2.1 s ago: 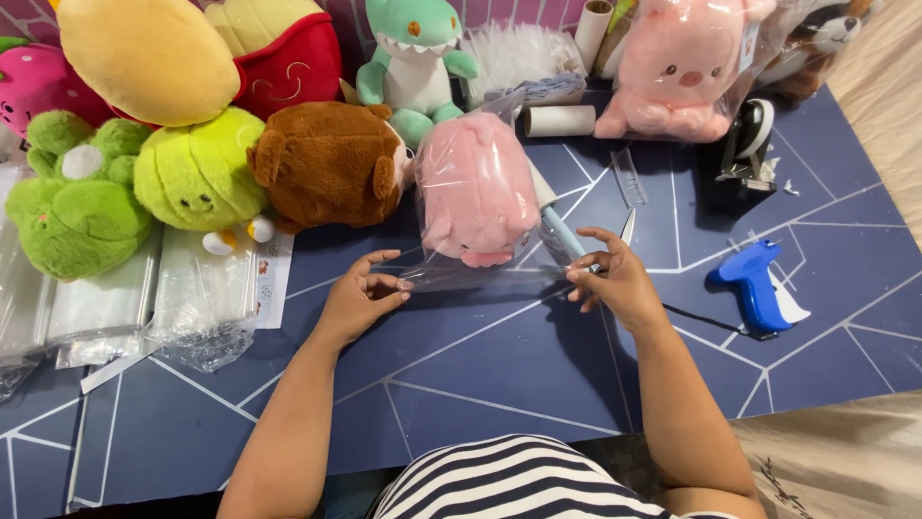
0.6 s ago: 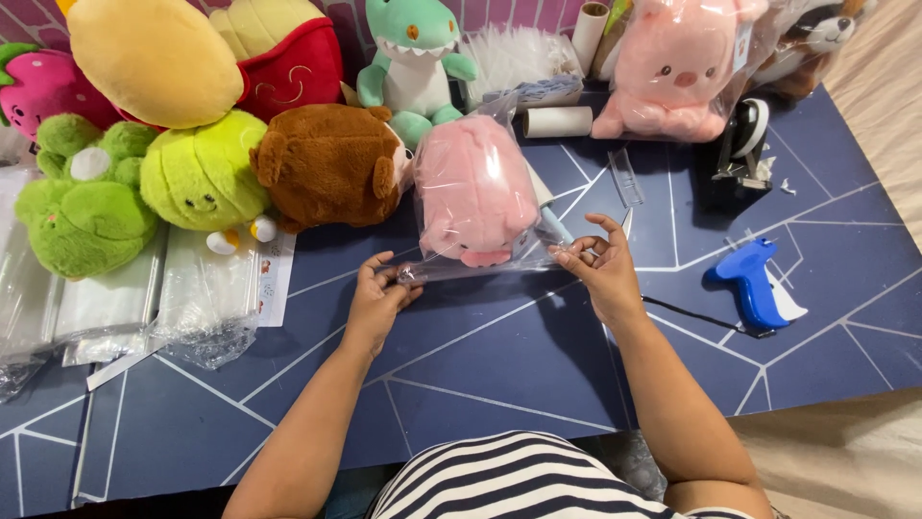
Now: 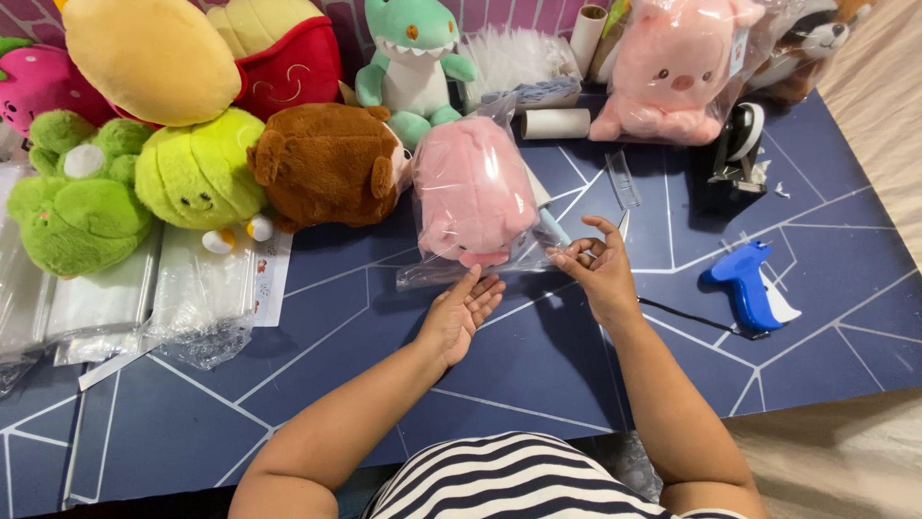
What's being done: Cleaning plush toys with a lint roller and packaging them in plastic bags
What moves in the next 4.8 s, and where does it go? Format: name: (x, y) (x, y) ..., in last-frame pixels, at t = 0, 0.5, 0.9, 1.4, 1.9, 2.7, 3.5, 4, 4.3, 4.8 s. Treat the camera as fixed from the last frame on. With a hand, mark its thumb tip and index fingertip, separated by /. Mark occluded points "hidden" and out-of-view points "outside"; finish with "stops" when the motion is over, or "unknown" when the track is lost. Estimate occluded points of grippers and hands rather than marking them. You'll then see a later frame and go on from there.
left hand: (476, 266)/(483, 277) (489, 274)/(490, 279) (489, 276)/(490, 276) (492, 275)/(494, 272) (437, 269)/(447, 282) (433, 306)/(452, 292) (486, 310)/(485, 291) (496, 273)/(495, 279) (488, 275)/(489, 281) (482, 273)/(480, 281)
right hand: (554, 259)/(585, 216) (561, 257)/(600, 215) (565, 269)/(588, 254) (512, 257)/(514, 268) (515, 262)/(523, 263) (525, 261)/(533, 263) (522, 262)/(531, 265) (525, 257)/(532, 258) (578, 244)/(564, 250) (685, 230)/(689, 227)

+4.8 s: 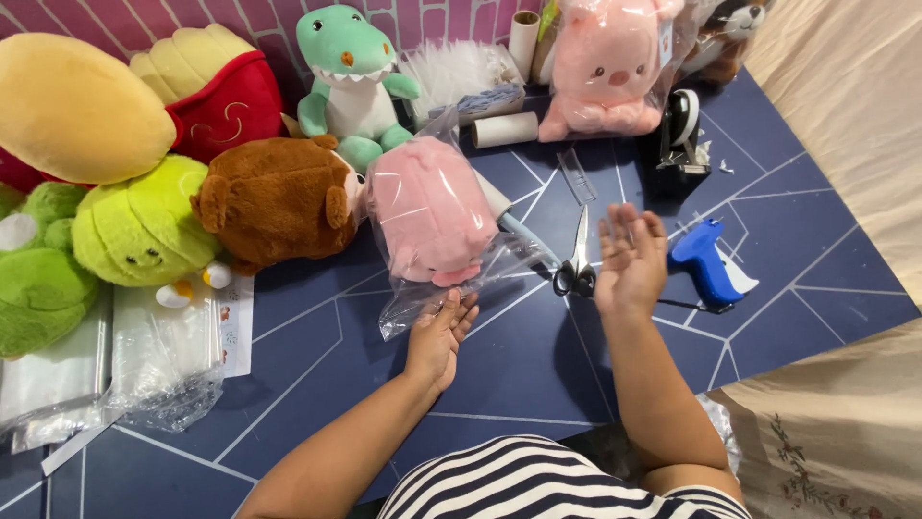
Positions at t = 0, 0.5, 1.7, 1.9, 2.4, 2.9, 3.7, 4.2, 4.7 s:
right hand: (642, 221)/(645, 218) (713, 137)/(693, 162) (694, 174)/(682, 194) (682, 195)/(675, 216) (501, 335)/(492, 337) (481, 301)/(469, 312) (475, 294)/(469, 304) (474, 289)/(463, 290) (471, 285)/(461, 287)

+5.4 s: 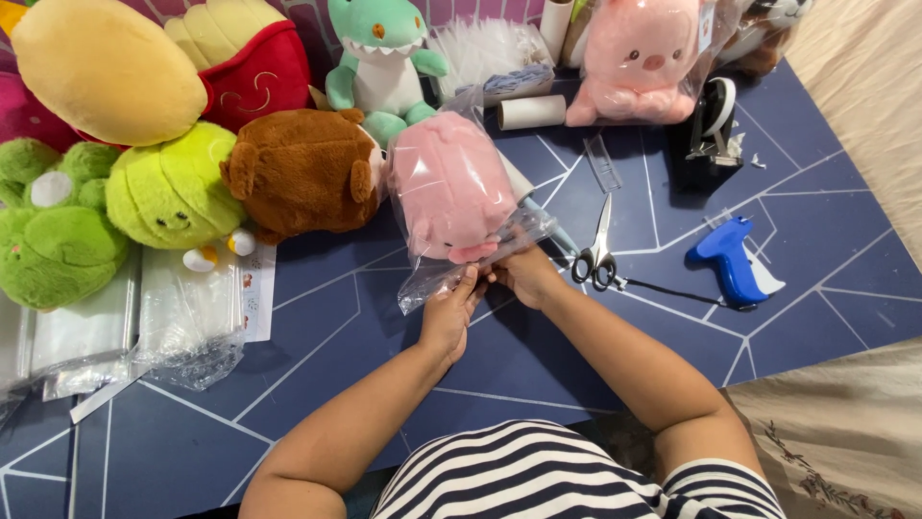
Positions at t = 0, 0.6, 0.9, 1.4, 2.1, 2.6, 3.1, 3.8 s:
round pink pig plush in clear bag: (452, 189) (452, 188) (460, 192) (461, 193) (467, 206) (534, 206) (716, 278) outside
left hand: (472, 265)/(479, 264) (474, 269)/(474, 269) (429, 277)/(439, 284) (370, 284)/(363, 269) (457, 242)/(433, 213) (503, 243)/(508, 211) (648, 278)/(684, 303) (660, 238)/(700, 289)
right hand: (491, 260)/(486, 253) (535, 239)/(537, 236) (543, 234)/(543, 235) (570, 257)/(554, 250) (521, 241)/(531, 217) (682, 293)/(651, 234) (681, 279)/(733, 235) (802, 266)/(872, 255)

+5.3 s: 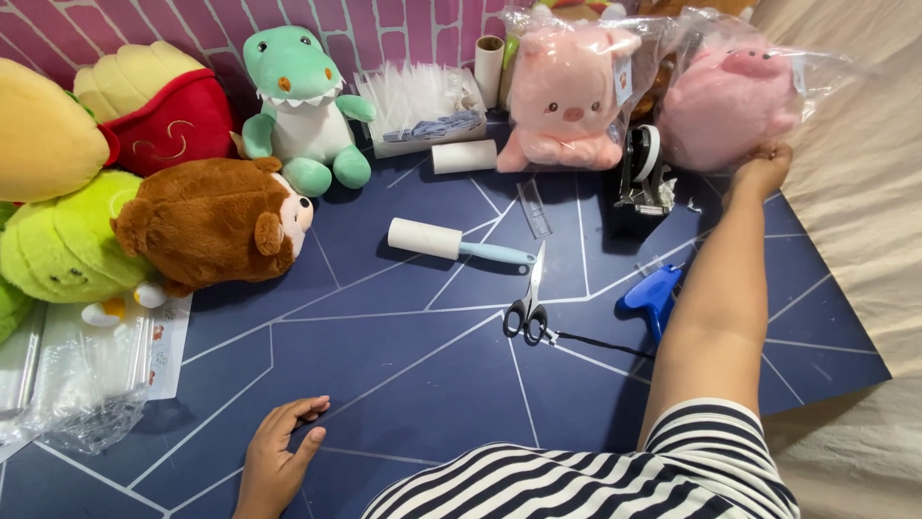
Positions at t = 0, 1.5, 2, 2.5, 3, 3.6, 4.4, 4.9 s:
round pink pig plush in clear bag: (730, 110) (755, 131) (739, 105) (719, 113) (712, 125) stops
blue tagging gun: (651, 297) (651, 297) (651, 297) (651, 297) (651, 297) (651, 297) (568, 270) (571, 292)
crumpled white paper scrap: (667, 192) (667, 192) (667, 192) (667, 192) (671, 221) (721, 258) (782, 303) (782, 303)
left hand: (323, 425)/(328, 402) (327, 427)/(333, 404) (332, 426)/(336, 404) (335, 425)/(338, 403) (336, 427)/(338, 404) (340, 435)/(340, 405) (329, 421)/(339, 381) (320, 371)/(326, 342)
right hand: (776, 142)/(771, 158) (807, 144)/(808, 156) (659, 97)/(654, 93) (744, 126)/(747, 113) (655, 227)/(662, 196) (743, 275)/(749, 266) (564, 303)/(585, 254) (495, 260)/(501, 241)

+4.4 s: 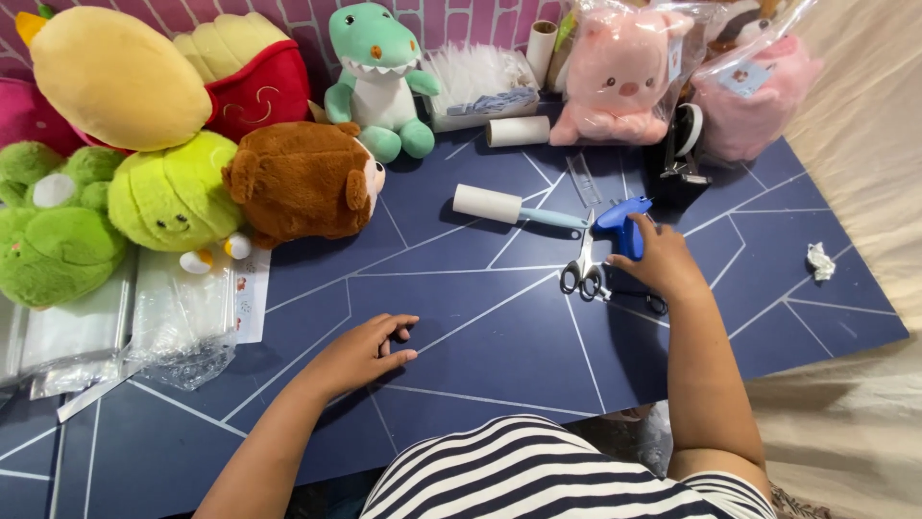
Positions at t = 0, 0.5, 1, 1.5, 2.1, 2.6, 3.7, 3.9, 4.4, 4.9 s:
brown monkey plush: (303, 183) (303, 183) (303, 183) (308, 185) (379, 225) (415, 260) (415, 256) (410, 262) stops
lint roller with light blue handle: (513, 211) (521, 204) (577, 190) (576, 208) (576, 208) (576, 208) (583, 194) (584, 192) (483, 224) (466, 206)
left hand: (411, 356)/(414, 324) (396, 315)/(397, 291) (362, 293)/(360, 279) (382, 218)/(343, 172) (316, 239)/(319, 228) (375, 283)/(362, 241) (379, 292)/(391, 280) (364, 290)/(380, 280) (349, 283)/(364, 275) (350, 286)/(366, 283)
right hand: (612, 262)/(632, 218) (544, 226)/(549, 209) (567, 232)/(581, 196) (433, 263)/(427, 252) (456, 250)/(464, 268) (466, 251)/(455, 213) (582, 230)/(607, 215) (596, 219)/(612, 217) (509, 243)/(520, 228) (503, 234)/(509, 220)

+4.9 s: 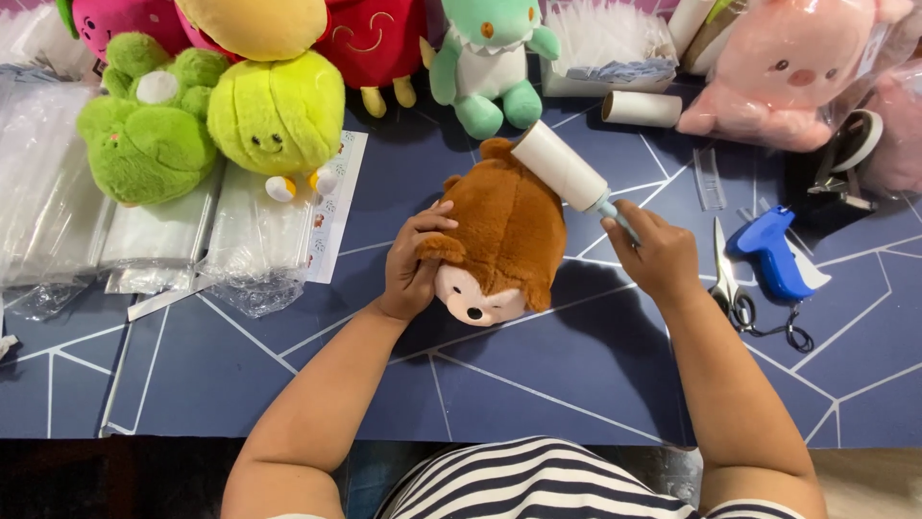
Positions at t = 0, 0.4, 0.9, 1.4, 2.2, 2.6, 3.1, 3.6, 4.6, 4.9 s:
brown monkey plush: (498, 235) (492, 235) (490, 227) (484, 229) (478, 228) (463, 225) (457, 230) (454, 219) (461, 214) (462, 215)
lint roller with light blue handle: (579, 182) (555, 233) (550, 255) (568, 200) (564, 202) (560, 239) (564, 223) (555, 255) (540, 241) (574, 242)
left hand: (436, 246)/(454, 246) (432, 245)/(450, 248) (416, 232)/(439, 241) (403, 226)/(428, 224) (400, 223)/(424, 222) (380, 214)/(403, 207) (379, 201)/(406, 189) (358, 219)/(370, 196) (386, 219)/(410, 219) (384, 220)/(409, 223)
right hand: (606, 223)/(616, 208) (588, 252)/(595, 239) (579, 265)/(584, 252) (591, 230)/(591, 228) (584, 231)/(584, 242) (586, 260)/(587, 263) (586, 250)/(591, 264) (583, 273)/(577, 263) (569, 264)/(572, 254) (598, 266)/(587, 253)

